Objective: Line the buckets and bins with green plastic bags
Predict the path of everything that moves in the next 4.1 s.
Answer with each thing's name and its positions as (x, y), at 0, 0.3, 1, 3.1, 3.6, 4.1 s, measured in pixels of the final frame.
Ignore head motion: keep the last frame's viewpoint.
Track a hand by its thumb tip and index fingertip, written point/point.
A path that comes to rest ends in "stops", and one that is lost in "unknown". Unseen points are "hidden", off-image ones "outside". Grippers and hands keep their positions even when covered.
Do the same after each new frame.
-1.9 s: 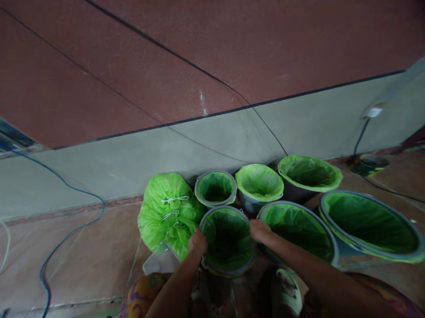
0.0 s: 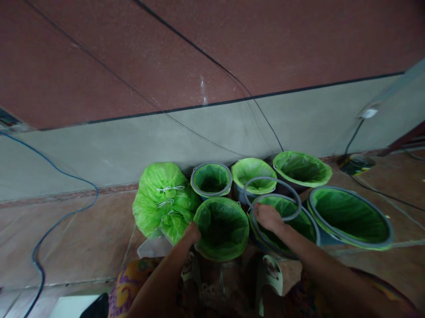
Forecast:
small bin lined with green bag: hidden (220, 231) (220, 231) (220, 241) stops
right hand: (257, 213)/(257, 214) (248, 227)/(243, 227) (250, 258)/(238, 253) unknown

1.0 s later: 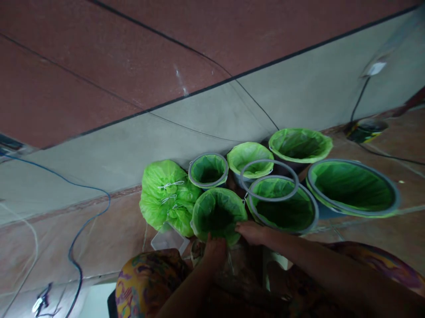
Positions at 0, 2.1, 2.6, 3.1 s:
small bin lined with green bag: (219, 218) (220, 227) stops
left hand: (223, 246)/(224, 246) (228, 258)/(229, 259) (246, 247)/(241, 236) (244, 253)/(242, 245)

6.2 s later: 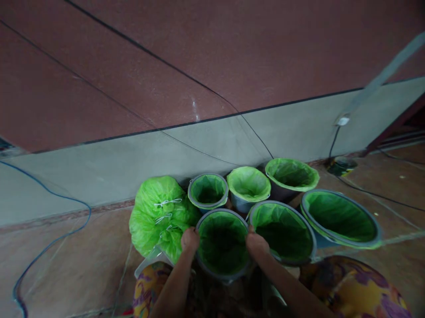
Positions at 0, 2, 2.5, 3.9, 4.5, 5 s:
small bin lined with green bag: (223, 246) (218, 237) (219, 235) (216, 214) stops
gray plastic bin rim ring: (223, 244) (218, 235) (219, 234) (216, 213) stops
left hand: (196, 230)/(197, 234) (194, 239)/(193, 237) (207, 252)/(203, 241) unknown
right hand: (251, 238)/(250, 232) (251, 236)/(249, 233) (264, 244)/(258, 242) unknown

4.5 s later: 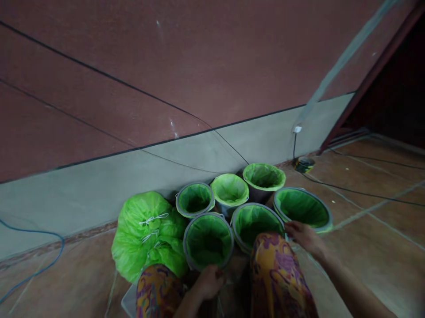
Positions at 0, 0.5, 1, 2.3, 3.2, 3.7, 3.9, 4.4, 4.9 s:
left hand: (222, 281)/(223, 281) (237, 228)/(233, 225) (235, 220)/(235, 218) (277, 198)/(270, 196) (274, 201)/(272, 198) (274, 200)/(272, 197) (272, 200)/(272, 198) (276, 200)/(272, 197) (253, 208)/(253, 206)
right hand: (285, 227)/(283, 230) (282, 238)/(284, 240) (290, 233)/(287, 235) (328, 215)/(327, 216) (330, 213)/(330, 215) (331, 213)/(329, 215) (330, 213)/(328, 215) (327, 213)/(327, 216) (312, 203)/(316, 202)

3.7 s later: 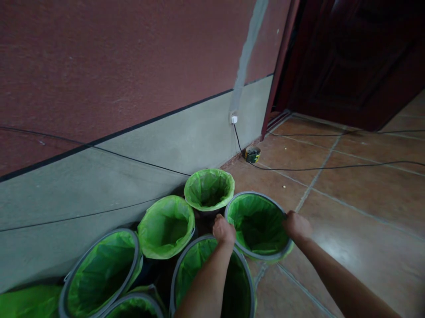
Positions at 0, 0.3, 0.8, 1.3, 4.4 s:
small bin lined with green bag: (133, 307) (133, 307) (133, 307) (133, 307) outside
gray plastic bin rim ring: (133, 306) (133, 306) (133, 306) (133, 306) outside
left hand: (226, 226)/(223, 221) (224, 226)/(223, 220) (228, 225)/(223, 220) (189, 275)/(190, 266) outside
right hand: (288, 220)/(287, 221) (287, 220)/(286, 220) (285, 221)/(286, 223) (266, 218)/(271, 212) outside

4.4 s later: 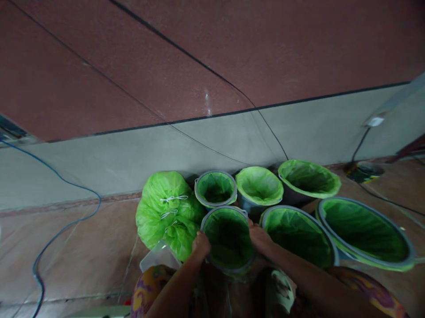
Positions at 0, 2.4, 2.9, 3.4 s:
left hand: (203, 240)/(203, 237) (202, 228)/(204, 226) unknown
right hand: (249, 233)/(248, 226) (253, 229)/(252, 227) (253, 222)/(250, 223) unknown

